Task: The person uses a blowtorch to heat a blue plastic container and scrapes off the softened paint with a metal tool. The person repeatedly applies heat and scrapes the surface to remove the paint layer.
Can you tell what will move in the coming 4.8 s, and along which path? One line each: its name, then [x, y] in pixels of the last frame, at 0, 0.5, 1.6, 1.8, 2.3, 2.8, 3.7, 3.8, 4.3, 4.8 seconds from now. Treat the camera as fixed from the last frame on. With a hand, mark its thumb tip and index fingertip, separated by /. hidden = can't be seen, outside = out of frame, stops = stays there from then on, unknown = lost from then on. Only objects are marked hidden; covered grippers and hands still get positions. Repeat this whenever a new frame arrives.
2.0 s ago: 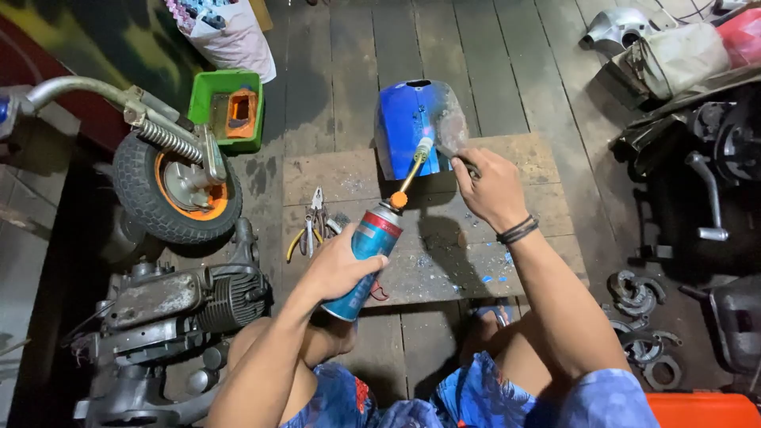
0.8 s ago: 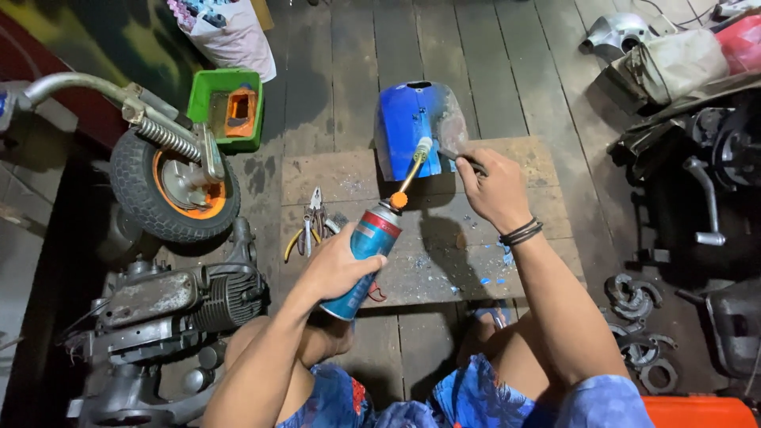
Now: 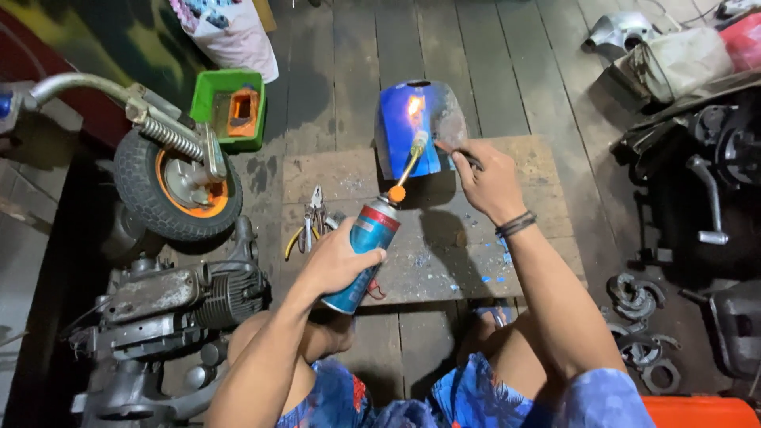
blowtorch with blue gas canister: [373, 231] [373, 231] [367, 230] [368, 230] [365, 229] [367, 227] [365, 223] stops
metal scraper with dark handle: [460, 153] [453, 142] [455, 154] [450, 141] [450, 136] [456, 142] [451, 138] [448, 128] [449, 124] [454, 128]
left hand: [388, 257]/[367, 229] [385, 258]/[365, 228] [379, 254]/[359, 223] [379, 254]/[359, 224] [377, 253]/[357, 222] [380, 251]/[359, 222] [378, 246]/[357, 216] stops
right hand: [457, 151]/[452, 149] [449, 141]/[448, 142] [454, 151]/[453, 151] [448, 141]/[447, 140] [447, 136]/[447, 137] [453, 138]/[454, 140] [448, 136]/[450, 138] [445, 128]/[446, 131] [446, 124]/[447, 125] [452, 127]/[451, 128]

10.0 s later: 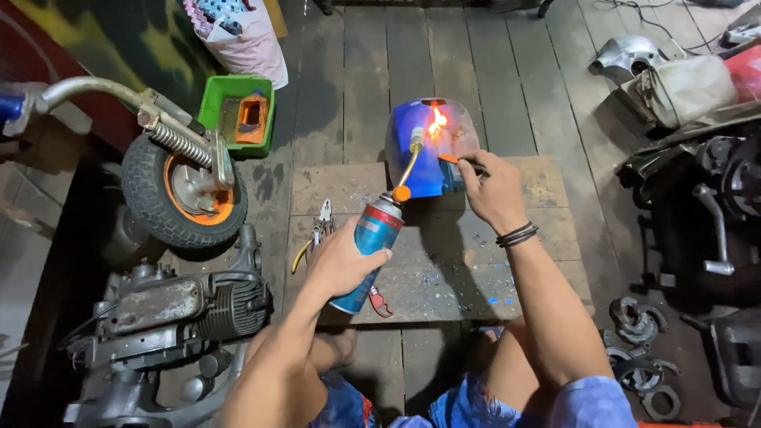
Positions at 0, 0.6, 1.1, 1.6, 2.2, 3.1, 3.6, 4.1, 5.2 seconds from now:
metal scraper with dark handle: [463, 163] [458, 141] [458, 139] [464, 144] [457, 156] [452, 144] [457, 142] [460, 146] [463, 146]
right hand: [463, 159]/[462, 162] [456, 140]/[456, 141] [456, 139]/[456, 138] [464, 142]/[462, 145] [453, 156]/[454, 157] [449, 145]/[450, 144] [456, 142]/[456, 142] [457, 143]/[456, 143] [462, 149]/[460, 144]

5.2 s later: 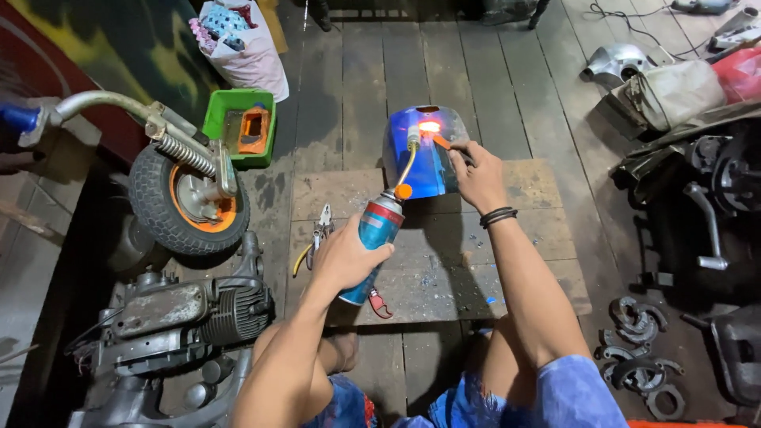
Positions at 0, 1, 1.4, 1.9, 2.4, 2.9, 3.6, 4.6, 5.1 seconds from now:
blowtorch with blue gas canister: [380, 225] [389, 222] [386, 224] [387, 223] [392, 223] [388, 227] [399, 223] [409, 227] [411, 226]
metal scraper with dark handle: [454, 149] [464, 170] [462, 163] [458, 157] [458, 154] [462, 147] [477, 160] [498, 165] [493, 167]
left hand: [395, 250]/[368, 221] [404, 247]/[377, 217] [400, 249]/[373, 217] [400, 246]/[373, 216] [405, 248]/[379, 217] [403, 253]/[379, 225] [413, 248]/[389, 226] [424, 251]/[397, 227] [424, 251]/[399, 227]
right hand: [454, 151]/[452, 147] [465, 171]/[459, 169] [464, 163]/[460, 163] [459, 158]/[457, 157] [457, 155]/[459, 159] [462, 149]/[463, 149] [481, 161]/[478, 161] [501, 165]/[498, 163] [496, 168]/[494, 165]

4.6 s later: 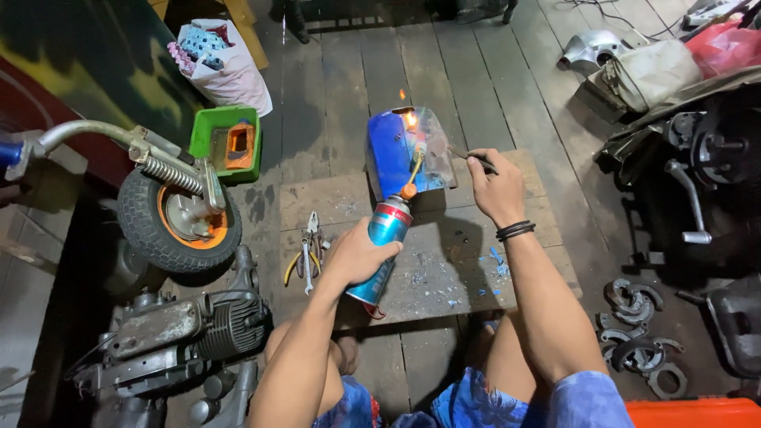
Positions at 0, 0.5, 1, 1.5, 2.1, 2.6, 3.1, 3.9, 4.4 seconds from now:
metal scraper with dark handle: [472, 158] [468, 161] [470, 163] [476, 164] [477, 165] [466, 168] [460, 167] [456, 165] [448, 159]
right hand: [475, 158]/[472, 156] [470, 162]/[469, 159] [473, 165]/[471, 162] [478, 163]/[475, 159] [481, 166]/[476, 163] [473, 168]/[468, 165] [467, 168]/[459, 163] [465, 166]/[460, 164] [453, 161]/[448, 159]

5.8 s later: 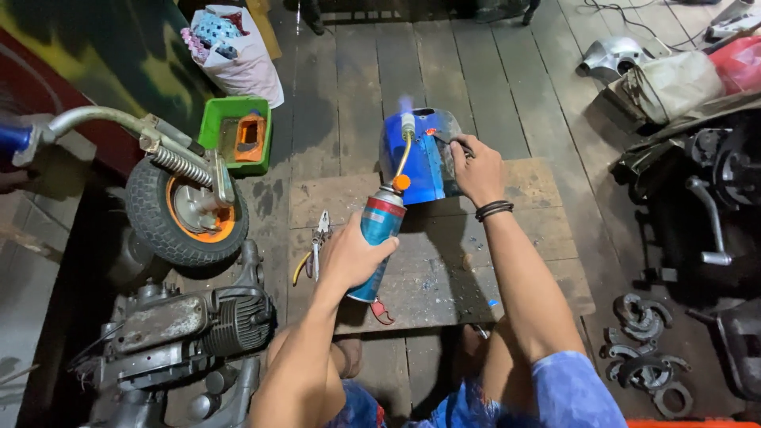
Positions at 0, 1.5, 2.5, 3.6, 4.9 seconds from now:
metal scraper with dark handle: [453, 141] [462, 143] [460, 142] [469, 143] [458, 137]

